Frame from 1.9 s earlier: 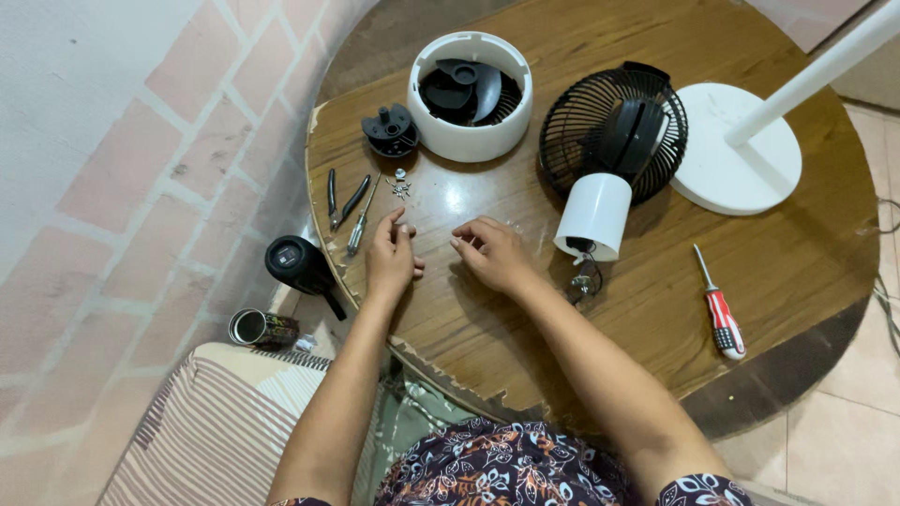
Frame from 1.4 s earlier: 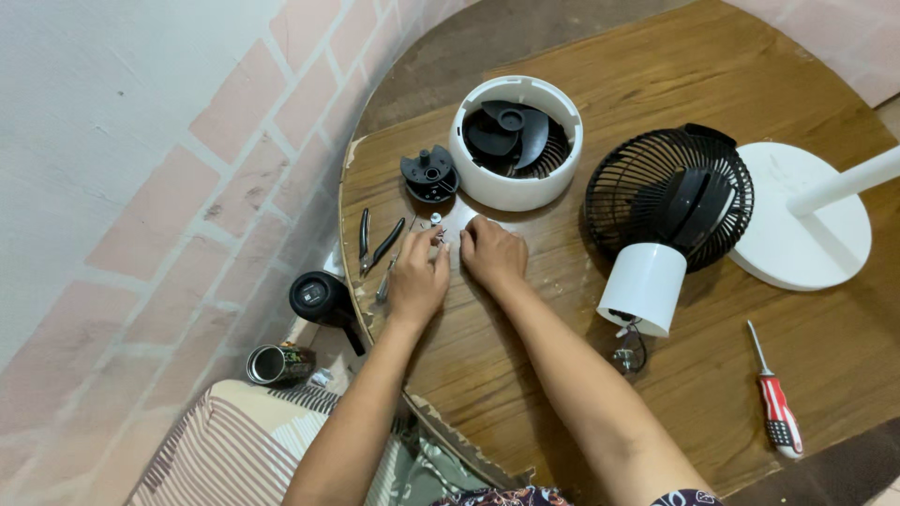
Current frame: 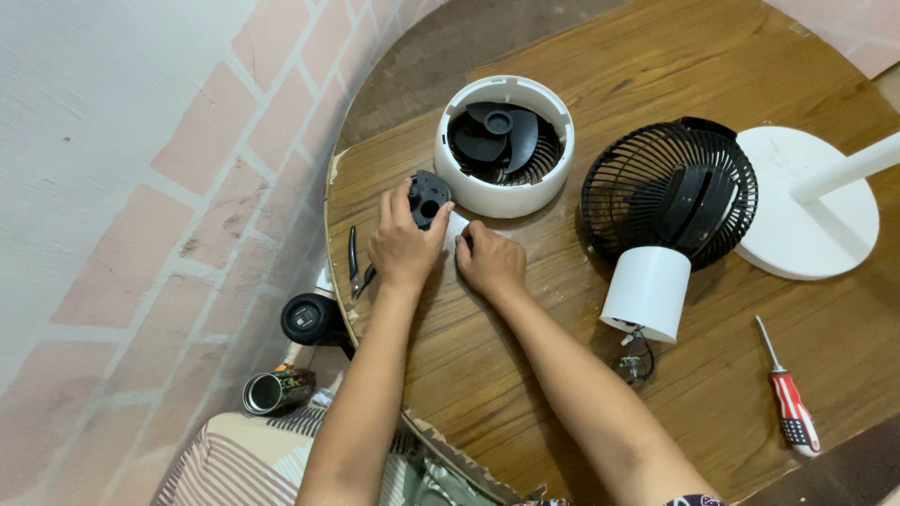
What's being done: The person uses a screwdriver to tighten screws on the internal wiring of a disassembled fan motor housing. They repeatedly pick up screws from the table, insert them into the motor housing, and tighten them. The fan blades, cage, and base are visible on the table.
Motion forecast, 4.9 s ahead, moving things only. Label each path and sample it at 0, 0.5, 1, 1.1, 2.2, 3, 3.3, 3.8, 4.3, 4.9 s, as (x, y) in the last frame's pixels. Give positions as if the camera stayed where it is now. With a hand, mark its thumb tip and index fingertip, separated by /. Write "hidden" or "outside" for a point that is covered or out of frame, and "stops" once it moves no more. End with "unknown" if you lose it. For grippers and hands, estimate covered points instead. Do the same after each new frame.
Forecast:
black plastic motor mounting plate: (427, 197) (452, 253) (484, 291) (490, 297) (530, 319) (534, 324) (540, 329) (552, 332) (561, 337) (563, 339)
small round silver motor with wires: hidden hidden (625, 409) (625, 409) (592, 401) (602, 368) (605, 380) (584, 363) stops
left hand: (451, 205)/(409, 183) (478, 272)/(437, 243) (514, 317)/(476, 287) (517, 318)/(486, 292) (515, 310)/(545, 323) (518, 325)/(538, 330) (527, 328)/(546, 335) (540, 343)/(559, 340) (554, 369)/(567, 349) (557, 371)/(571, 353)
right hand: (458, 240)/(468, 237) (480, 268)/(492, 267) (518, 328)/(525, 323) (531, 351)/(535, 343) (582, 414)/(595, 383) (610, 384)/(592, 338) (631, 391)/(597, 348) (582, 385)/(598, 339) (571, 387)/(595, 359) (566, 390)/(592, 361)

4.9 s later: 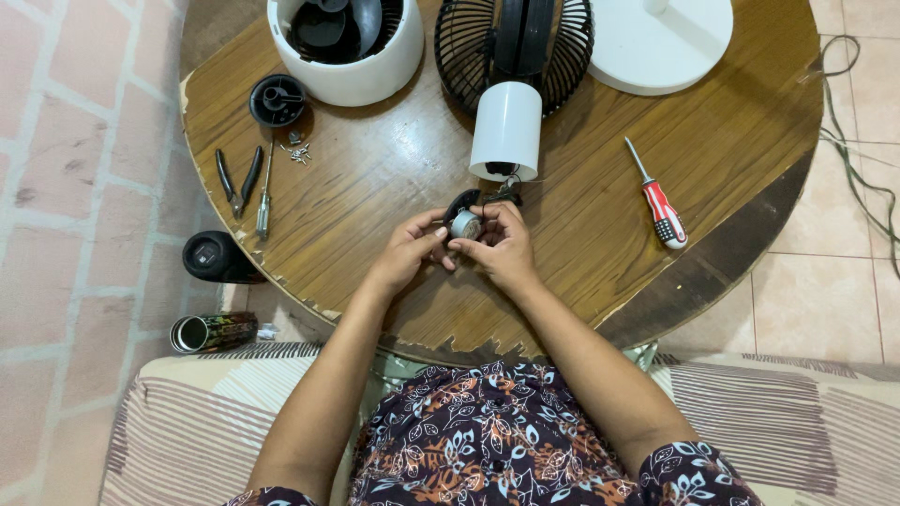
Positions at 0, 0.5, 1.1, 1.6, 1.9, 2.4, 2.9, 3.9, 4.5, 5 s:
black plastic motor mounting plate: (458, 211) (456, 210) (450, 211) (449, 211) (447, 210) (447, 202) (451, 208) (434, 213) (428, 200) (428, 200)
small round silver motor with wires: (465, 226) (456, 222) (449, 215) (448, 215) (444, 212) (446, 208) (449, 215) (432, 220) (421, 213) (421, 213)
left hand: (443, 232)/(456, 215) (443, 230)/(450, 214) (437, 222)/(441, 202) (440, 223)/(438, 199) (435, 217)/(434, 190) (441, 217)/(431, 191) (451, 224)/(438, 196) (433, 238)/(411, 227) (359, 213)/(361, 216) (304, 205)/(304, 207)
right hand: (453, 245)/(472, 214) (472, 226)/(475, 200) (475, 223)/(472, 203) (475, 224)/(472, 203) (474, 225)/(471, 206) (466, 228)/(462, 213) (472, 224)/(471, 214) (471, 229)/(460, 213) (461, 229)/(460, 220) (415, 245)/(409, 234)

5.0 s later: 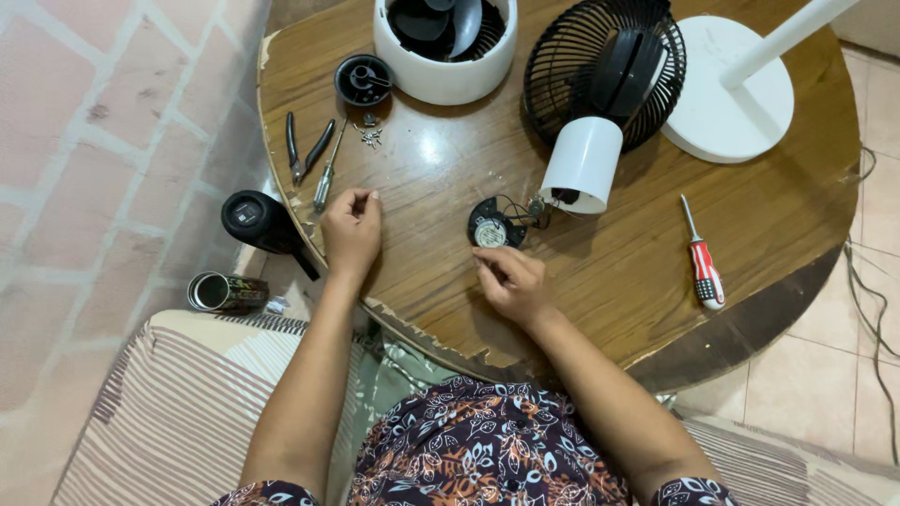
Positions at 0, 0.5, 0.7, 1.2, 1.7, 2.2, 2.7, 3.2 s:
right hand: (481, 262)/(480, 251) (409, 212)/(405, 198) (395, 187)/(389, 170) (377, 172)/(368, 125) (374, 172)/(372, 138) (376, 175)/(365, 140) (378, 174)/(372, 159) (383, 176)/(385, 169)

